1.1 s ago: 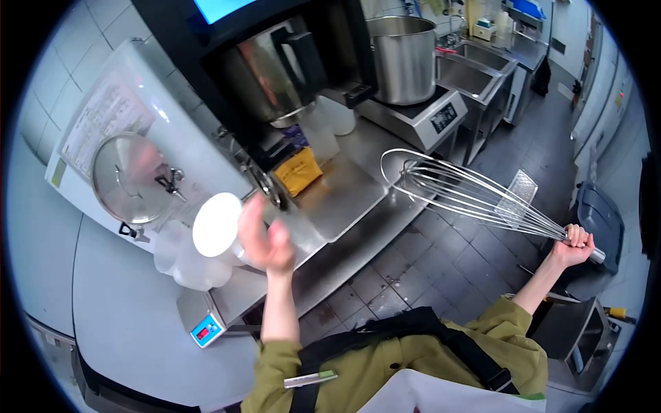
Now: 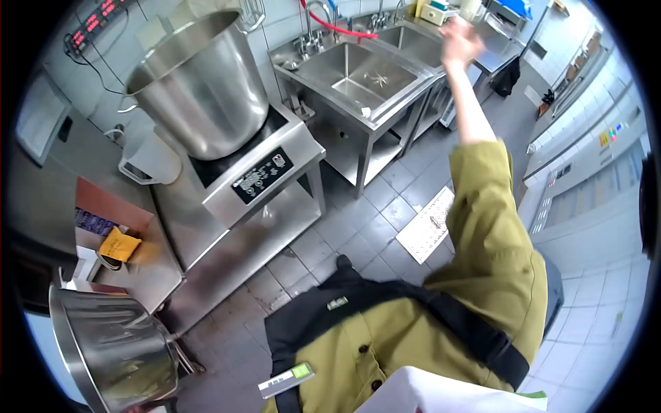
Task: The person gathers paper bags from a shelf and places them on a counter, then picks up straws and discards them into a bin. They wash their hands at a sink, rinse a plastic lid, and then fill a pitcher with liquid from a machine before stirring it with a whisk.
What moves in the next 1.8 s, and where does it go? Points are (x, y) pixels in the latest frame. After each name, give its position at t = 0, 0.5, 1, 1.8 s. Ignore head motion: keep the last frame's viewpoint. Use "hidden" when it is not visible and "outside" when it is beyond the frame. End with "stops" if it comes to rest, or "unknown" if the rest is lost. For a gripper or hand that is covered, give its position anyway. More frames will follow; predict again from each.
steel pot with black handle: hidden hidden (364, 141) (485, 197)

